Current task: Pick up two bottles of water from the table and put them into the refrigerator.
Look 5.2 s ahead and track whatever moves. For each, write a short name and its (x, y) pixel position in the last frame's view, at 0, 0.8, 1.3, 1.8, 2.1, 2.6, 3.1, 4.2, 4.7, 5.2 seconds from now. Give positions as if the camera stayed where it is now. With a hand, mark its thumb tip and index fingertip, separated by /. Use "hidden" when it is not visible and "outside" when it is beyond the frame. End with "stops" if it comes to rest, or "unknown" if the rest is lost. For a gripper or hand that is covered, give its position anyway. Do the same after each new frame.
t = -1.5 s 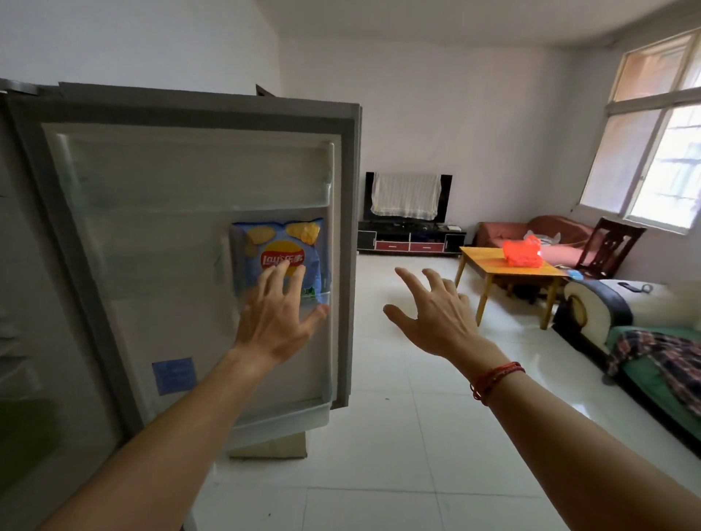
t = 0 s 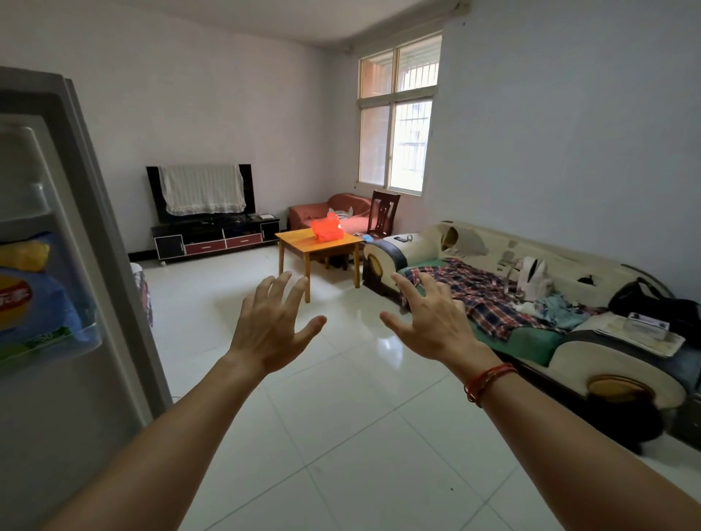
left hand: (322, 317)/(302, 286) (337, 271)/(322, 251) (335, 249)/(325, 239) (349, 228)/(339, 222) (351, 224)/(341, 218) (344, 216)/(336, 213) (342, 209)/(335, 206) (338, 203)/(332, 200) (334, 200)/(328, 199) (331, 202)/(324, 201)
right hand: (383, 310)/(395, 269) (374, 271)/(382, 248) (362, 252)/(369, 235) (370, 234)/(374, 223) (369, 228)/(373, 218) (359, 222)/(362, 215) (356, 212)/(359, 207) (348, 205)/(349, 201) (342, 202)/(344, 198) (340, 203)/(340, 200)

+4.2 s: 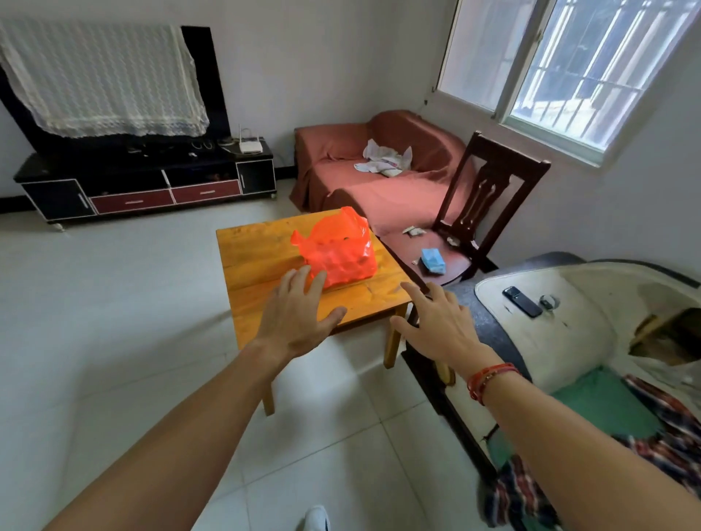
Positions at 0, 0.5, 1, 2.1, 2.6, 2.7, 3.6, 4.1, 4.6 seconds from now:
left hand: (342, 307)/(320, 272) (339, 234)/(323, 217) (341, 204)/(323, 193) (332, 208)/(321, 201) (329, 237)/(323, 233) (327, 240)/(321, 240) (326, 253)/(311, 253) (322, 256)/(314, 256) (316, 252)/(313, 249)
right hand: (391, 316)/(403, 281) (376, 242)/(385, 218) (373, 206)/(377, 191) (345, 209)/(344, 196) (333, 233)/(332, 223) (331, 235)/(333, 230) (317, 239)/(325, 247) (322, 247)/(328, 246) (325, 249)/(329, 246)

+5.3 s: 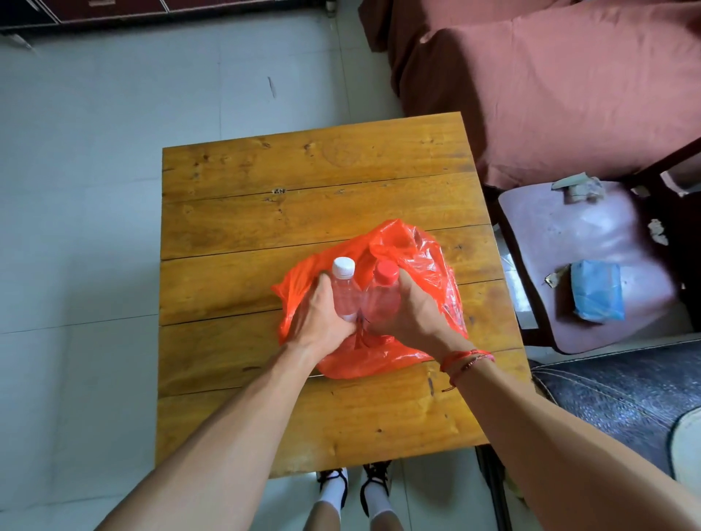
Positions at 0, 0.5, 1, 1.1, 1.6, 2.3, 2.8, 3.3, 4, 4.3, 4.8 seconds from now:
clear water bottle with white cap: (346, 303) (344, 302) (295, 177) (230, 73) hidden hidden hidden hidden hidden hidden hidden
water bottle with red cap and red label: (381, 300) (395, 287) (556, 125) outside hidden hidden hidden hidden hidden hidden hidden
left hand: (360, 317)/(337, 290) (367, 309)/(336, 265) (370, 206)/(282, 11) unknown
right hand: (370, 311)/(378, 285) (377, 320)/(393, 263) (501, 178)/(528, 5) unknown

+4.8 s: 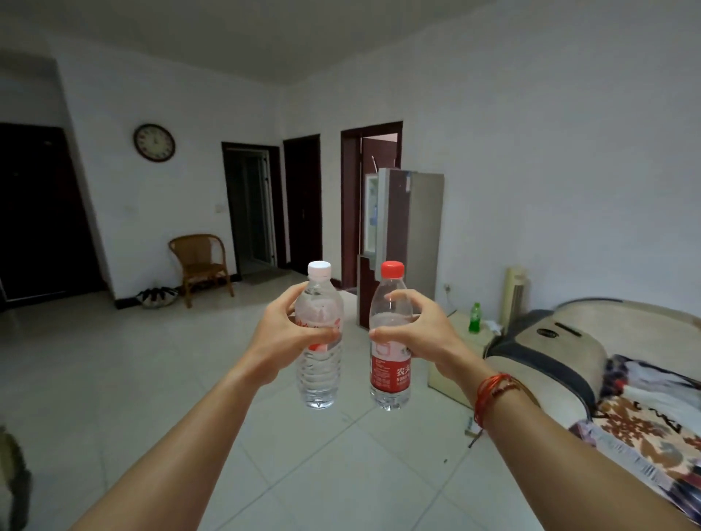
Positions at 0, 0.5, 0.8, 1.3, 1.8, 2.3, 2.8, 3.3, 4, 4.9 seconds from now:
clear water bottle with white cap: (319, 337) (308, 328) (316, 311) (325, 267) (313, 253) (308, 239) (316, 228) (314, 226) (314, 219) (337, 213)
water bottle with red cap and red label: (391, 337) (373, 328) (368, 308) (360, 267) (340, 253) (332, 239) (336, 229) (332, 227) (328, 219) (350, 215)
left hand: (338, 337)/(324, 287) (324, 326)/(311, 282) (328, 308)/(318, 276) (335, 265)/(326, 246) (320, 252)/(314, 236) (313, 238)/(308, 226) (321, 227)/(316, 218) (318, 225)/(314, 217) (317, 217)/(315, 212) (340, 213)/(340, 207)
right hand: (372, 335)/(384, 299) (355, 326)/(368, 295) (353, 306)/(364, 283) (349, 267)/(356, 252) (332, 251)/(338, 241) (325, 237)/(331, 229) (330, 229)/(335, 222) (327, 226)/(331, 221) (324, 219)/(328, 215) (347, 215)/(351, 211)

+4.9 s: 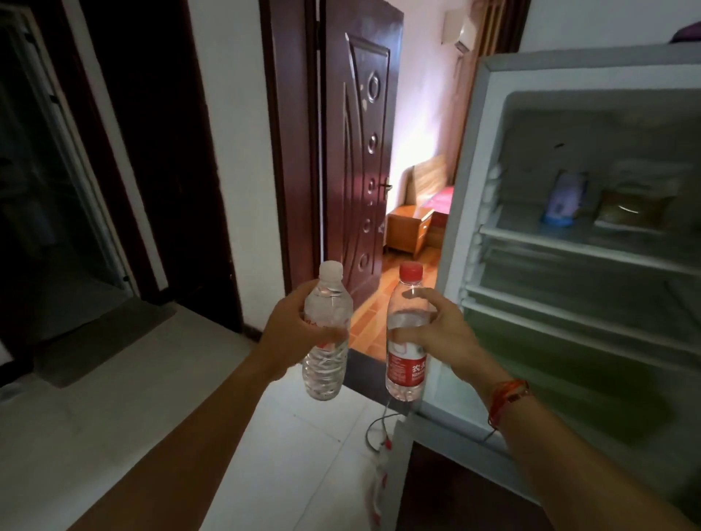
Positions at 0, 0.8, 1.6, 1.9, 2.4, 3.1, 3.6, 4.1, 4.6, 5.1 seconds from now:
clear water bottle with white cap: (326, 333) (522, 342) (696, 517) (700, 506) outside outside outside outside outside outside
water bottle with red cap and red label: (407, 334) (614, 402) outside outside outside outside outside outside outside outside
left hand: (346, 331)/(336, 290) (536, 361)/(555, 320) outside outside outside outside outside outside outside outside
right hand: (391, 339)/(401, 298) (582, 388)/(635, 369) outside outside outside outside outside outside outside outside

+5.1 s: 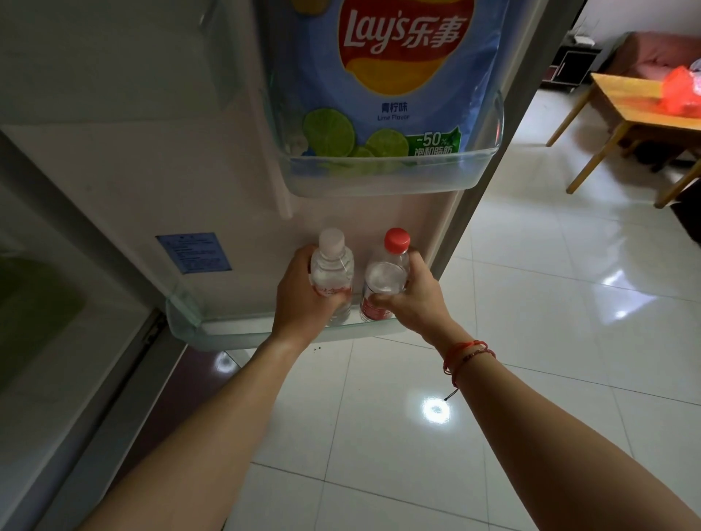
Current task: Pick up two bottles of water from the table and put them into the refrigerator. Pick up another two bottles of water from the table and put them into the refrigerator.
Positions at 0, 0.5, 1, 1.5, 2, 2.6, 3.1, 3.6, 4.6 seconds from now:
clear water bottle with white cap: (333, 278) (332, 282) (329, 297) (329, 297) (329, 297) (329, 297) (329, 297) (329, 297) hidden
left hand: (351, 291)/(329, 253) (349, 299)/(325, 259) (332, 316)/(286, 254) (293, 395)/(237, 264) (452, 357)/(367, 202) outside outside outside outside
right hand: (369, 299)/(390, 259) (371, 297)/(401, 250) (384, 315)/(422, 247) (400, 366)/(438, 267) (549, 340)/(613, 228) outside unknown

